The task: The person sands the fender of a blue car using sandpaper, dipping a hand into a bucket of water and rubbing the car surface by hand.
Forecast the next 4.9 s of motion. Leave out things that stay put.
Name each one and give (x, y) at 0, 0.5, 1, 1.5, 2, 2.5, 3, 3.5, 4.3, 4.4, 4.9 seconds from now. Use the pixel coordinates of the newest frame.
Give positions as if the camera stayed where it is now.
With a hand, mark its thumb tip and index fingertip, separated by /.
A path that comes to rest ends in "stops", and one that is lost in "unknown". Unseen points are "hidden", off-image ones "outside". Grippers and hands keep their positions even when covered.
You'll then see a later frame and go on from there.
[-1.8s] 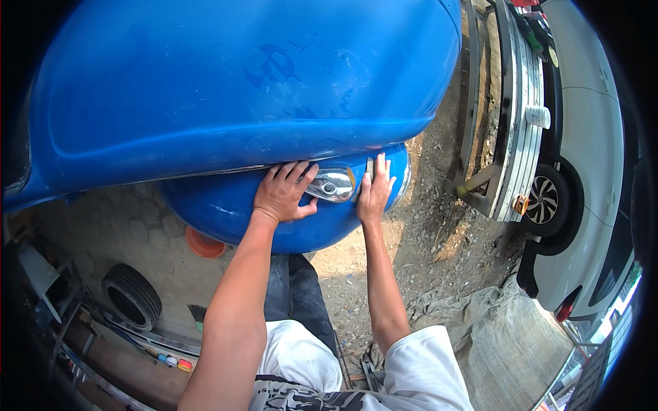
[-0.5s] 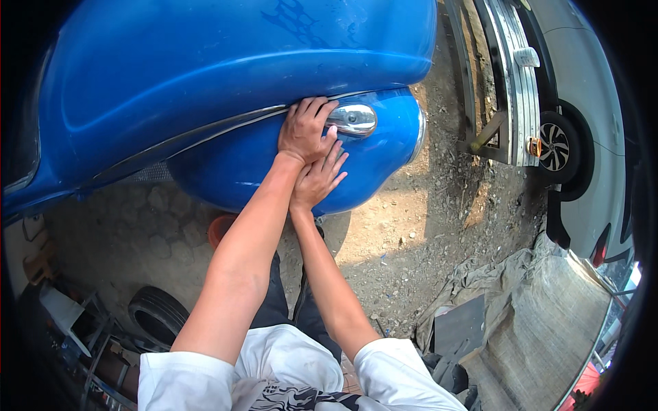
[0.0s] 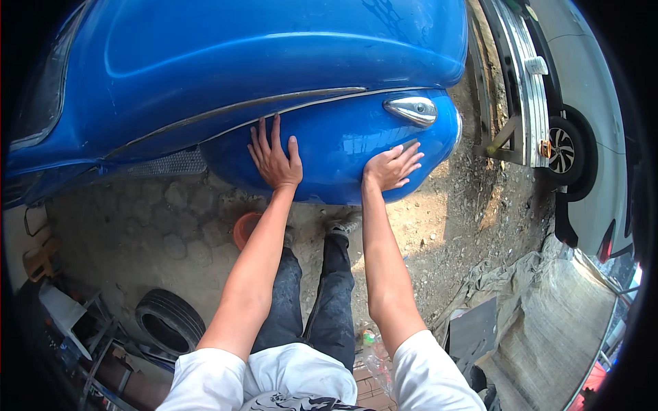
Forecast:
small gray piece of sandpaper: (407, 147) (412, 150) (338, 147) (343, 146) (362, 147) (385, 137) (383, 130) (390, 137) (353, 129) (329, 134) (343, 135)
left hand: (292, 135)/(275, 115) (267, 127)/(244, 130) (267, 127)/(243, 130) (271, 128)/(245, 129) stops
right hand: (404, 147)/(420, 145) (401, 145)/(420, 139) (355, 149)/(364, 125) (350, 148)/(353, 125) (367, 151)/(379, 131) (374, 143)/(397, 128) (368, 133)/(394, 122) (367, 132)/(396, 121) (341, 139)/(365, 118) (328, 145)/(340, 119) (351, 145)/(351, 122)

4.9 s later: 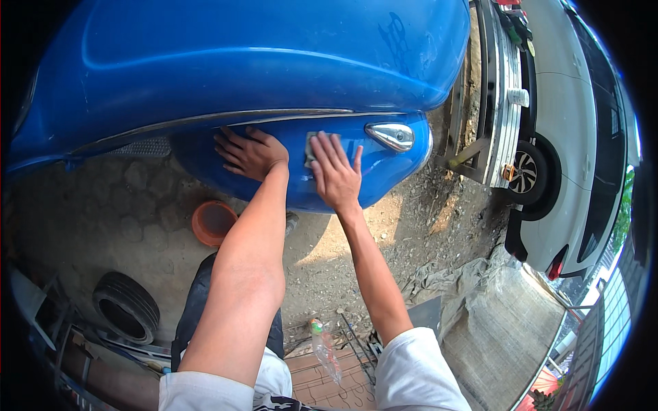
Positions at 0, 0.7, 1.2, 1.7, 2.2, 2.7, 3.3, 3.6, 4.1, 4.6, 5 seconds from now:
small gray piece of sandpaper: (318, 148) (326, 176) (357, 177) (376, 171) (409, 151) (394, 150) (409, 132) (426, 147) (394, 136) (395, 122) (386, 117)
right hand: (324, 159)/(328, 136) (324, 189)/(329, 168) (351, 183)/(374, 174) (373, 170)/(387, 172) (413, 153)/(418, 151) (400, 150)/(410, 148) (413, 134)/(419, 132) (423, 139)/(423, 142) (395, 137)/(407, 128) (397, 119)/(392, 125) (389, 119)/(385, 125)

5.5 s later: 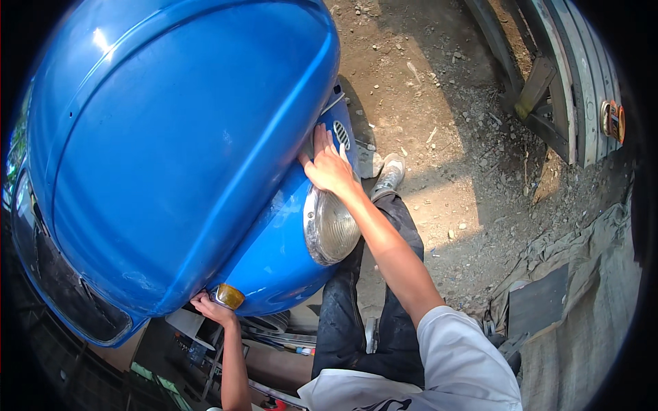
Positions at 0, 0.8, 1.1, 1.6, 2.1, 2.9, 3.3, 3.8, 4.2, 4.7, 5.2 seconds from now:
small gray piece of sandpaper: (311, 146) (298, 285) (254, 292) (255, 273) (224, 282) (217, 277) (216, 273) (237, 275) (240, 272) (291, 258) (285, 267)
left hand: (200, 296)/(204, 293) (239, 284)/(230, 278) (260, 295)/(262, 287) (252, 274)/(253, 270) (226, 283)/(219, 279) (220, 279)/(216, 274) (212, 274)/(214, 270) (230, 279)/(240, 270) (240, 274)/(243, 270) (292, 257)/(287, 257) (280, 265)/(284, 264)
right hand: (299, 157)/(321, 130) (309, 285)/(290, 282) (254, 302)/(247, 292) (227, 283)/(213, 279) (232, 281)/(214, 272) (235, 281)/(218, 267) (231, 279)/(214, 265) (210, 279)/(200, 269) (208, 282)/(199, 270) (194, 290)/(181, 272) (209, 290)/(196, 273)

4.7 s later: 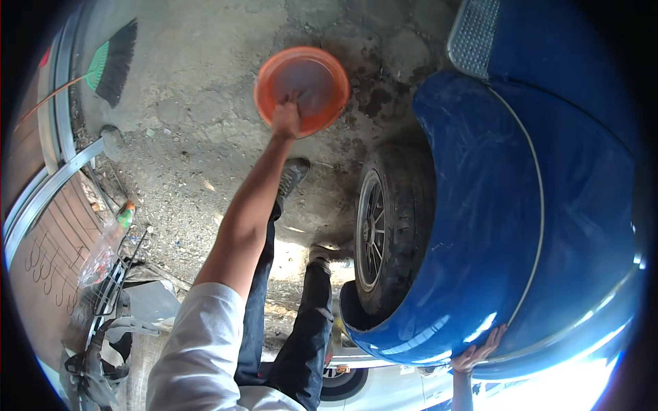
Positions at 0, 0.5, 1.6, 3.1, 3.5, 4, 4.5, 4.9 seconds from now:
small gray piece of sandpaper: (295, 99) (301, 114) hidden hidden hidden hidden hidden hidden
left hand: (296, 105)/(299, 90) (314, 113)/(304, 107) (501, 207)/(509, 171) (455, 252)/(462, 215) (447, 242)/(451, 205) (418, 232)/(414, 194) (440, 224)/(429, 188) (448, 225)/(444, 190)
right hand: (474, 348)/(496, 326) (460, 343)/(480, 323) (450, 318)/(476, 297) (445, 312)/(471, 294) (443, 314)/(469, 296) (438, 319)/(471, 302) (453, 324)/(478, 305) (459, 330)/(481, 313)

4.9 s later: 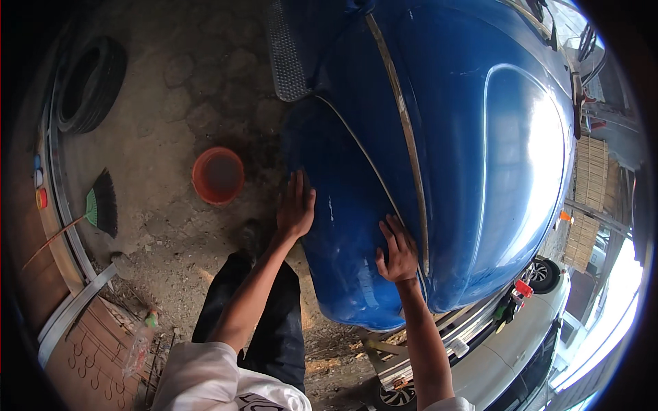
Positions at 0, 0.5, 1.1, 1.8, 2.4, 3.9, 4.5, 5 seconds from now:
small gray piece of sandpaper: hidden hidden hidden hidden hidden hidden (271, 147) (272, 127)
left hand: (310, 186)/(297, 169) (290, 147)/(277, 136) (288, 136)/(276, 130) (333, 156)/(329, 132) (343, 161)/(336, 136) (314, 113)/(305, 102) (279, 148)/(272, 146) (281, 131)/(272, 128)
right hand: (380, 248)/(382, 221) (368, 243)/(369, 217) (367, 242)/(369, 218) (368, 243)/(369, 218) (368, 246)/(370, 221) (378, 276)/(382, 249) (385, 279)/(389, 250) (384, 282)/(388, 253)

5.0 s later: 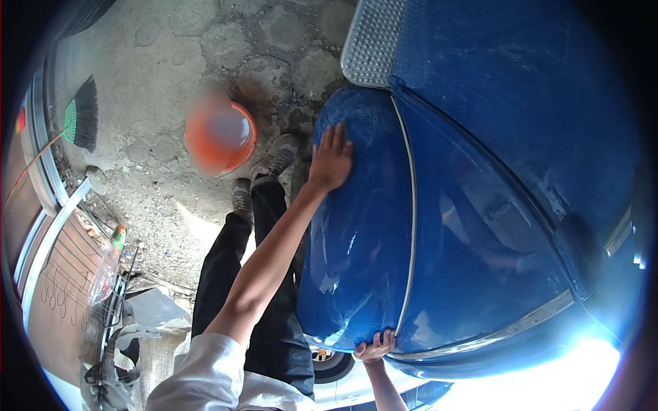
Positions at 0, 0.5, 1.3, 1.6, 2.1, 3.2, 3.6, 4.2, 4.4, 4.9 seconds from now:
small gray piece of sandpaper: (339, 135) (404, 172) (383, 136) (383, 131) hidden (239, 160) (233, 131) hidden hidden hidden
left hand: (348, 153)/(338, 132) (403, 182)/(404, 155) (387, 144)/(383, 123) (390, 144)/(386, 121) (331, 133)/(323, 126) (225, 151)/(235, 148) (241, 128)/(238, 127) (347, 121)/(332, 121) (334, 106)/(324, 106) (373, 105)/(366, 93)
right hand: (361, 345)/(378, 331) (365, 343)/(382, 329) (373, 244)/(388, 212) (375, 244)/(390, 214) (366, 244)/(382, 212) (394, 232)/(407, 205) (385, 222)/(399, 203) (376, 196)/(390, 179) (372, 179)/(384, 162) (368, 181)/(380, 163)

